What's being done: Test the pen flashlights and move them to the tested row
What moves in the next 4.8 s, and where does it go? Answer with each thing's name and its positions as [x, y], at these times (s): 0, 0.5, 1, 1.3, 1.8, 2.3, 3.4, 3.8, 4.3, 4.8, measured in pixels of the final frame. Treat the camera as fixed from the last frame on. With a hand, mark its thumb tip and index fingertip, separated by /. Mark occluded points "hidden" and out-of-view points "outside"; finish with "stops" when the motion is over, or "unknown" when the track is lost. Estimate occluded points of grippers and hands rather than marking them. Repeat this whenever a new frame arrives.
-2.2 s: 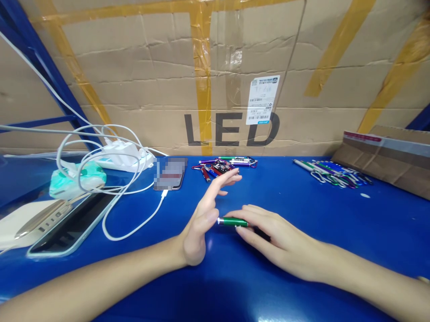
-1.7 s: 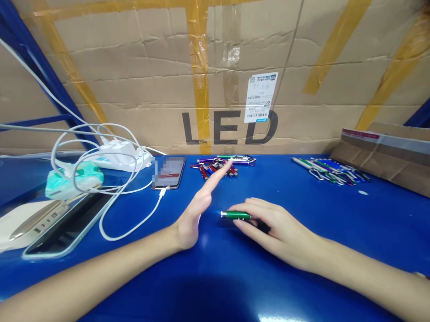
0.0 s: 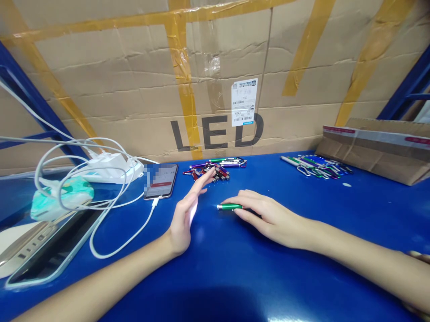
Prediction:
green pen flashlight: [230, 207] [231, 206] [267, 171] [289, 160] stops
purple pen flashlight: [230, 165] [230, 165] [230, 165] [230, 165] [230, 165] [242, 174] [237, 207] [237, 209] [243, 218] [240, 216]
left hand: [197, 190]/[214, 168] [197, 191]/[215, 169] [200, 183]/[215, 183] [204, 185]/[217, 195] [203, 186]/[213, 205] [211, 192]/[218, 205] [228, 204]/[236, 204] [231, 209]/[240, 202] [225, 207]/[235, 191] [201, 204]/[220, 174]
right hand: [233, 210]/[219, 208] [235, 208]/[219, 206] [268, 175]/[262, 175] [278, 166]/[280, 164] [233, 172]/[232, 163] [247, 175]/[248, 171] [240, 213]/[232, 200] [237, 214]/[222, 203] [237, 220]/[229, 225] [236, 218]/[225, 217]

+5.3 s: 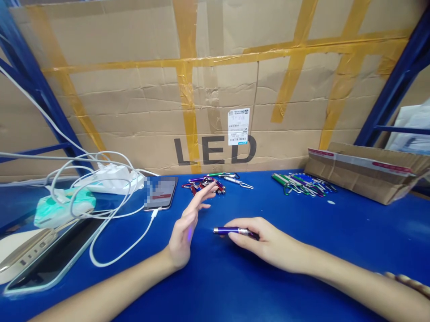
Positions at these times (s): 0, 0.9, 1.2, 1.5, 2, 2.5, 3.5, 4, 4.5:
right hand: [226, 234]/[220, 240] [229, 233]/[219, 233] [229, 233]/[219, 233] [229, 234]/[219, 234] [226, 233]/[221, 239] [229, 231]/[217, 232] [228, 236]/[220, 235] stops

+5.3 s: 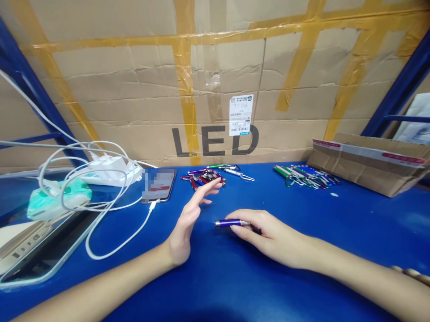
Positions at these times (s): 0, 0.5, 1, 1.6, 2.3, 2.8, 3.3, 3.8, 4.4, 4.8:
purple pen flashlight: [231, 223] [231, 223] [232, 222] [261, 193] hidden hidden hidden hidden hidden hidden
silver pen flashlight: [232, 172] [232, 172] [232, 172] [232, 172] [232, 172] [227, 175] [218, 206] [220, 214] [224, 222] [222, 224]
left hand: [200, 204]/[220, 179] [200, 204]/[221, 180] [203, 205]/[222, 180] [199, 201]/[219, 182] [208, 197]/[218, 193] [208, 200]/[216, 188] [218, 202]/[224, 202] [226, 216]/[230, 208] [197, 201]/[217, 191] [195, 206]/[219, 193]
right hand: [229, 227]/[219, 227] [230, 227]/[218, 226] [232, 217]/[222, 229] [258, 195]/[251, 191] [246, 184]/[242, 174] [230, 175]/[230, 174] [222, 212]/[217, 212] [224, 224]/[231, 246] [228, 231]/[212, 225] [226, 229]/[212, 230]

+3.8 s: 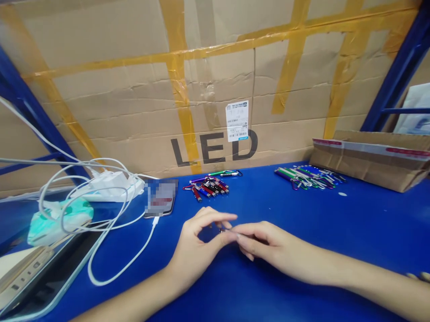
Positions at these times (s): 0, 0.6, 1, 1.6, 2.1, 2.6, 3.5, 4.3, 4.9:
silver pen flashlight: [227, 231] [231, 239] [229, 242] [231, 243] [233, 247] [231, 245] [231, 246] stops
left hand: [233, 229]/[237, 219] [201, 215]/[222, 201] [200, 222]/[224, 204] [200, 215]/[224, 199] [202, 217]/[225, 201] stops
right hand: [232, 237]/[241, 261] [236, 245]/[219, 239] [235, 244]/[220, 244] [233, 250]/[218, 247] [234, 251]/[221, 257] [234, 250]/[214, 244] [234, 251]/[218, 249] [234, 252]/[217, 249] [233, 251]/[214, 250]

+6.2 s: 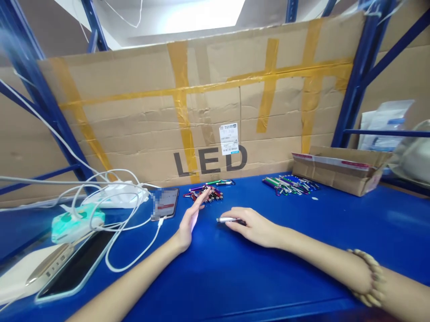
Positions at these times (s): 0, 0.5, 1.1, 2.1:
silver pen flashlight: [227, 220] [226, 219] [224, 217] [255, 189]
right hand: [225, 222]/[216, 222] [224, 220]/[214, 221] [226, 219]/[214, 217] [253, 193]/[251, 189]

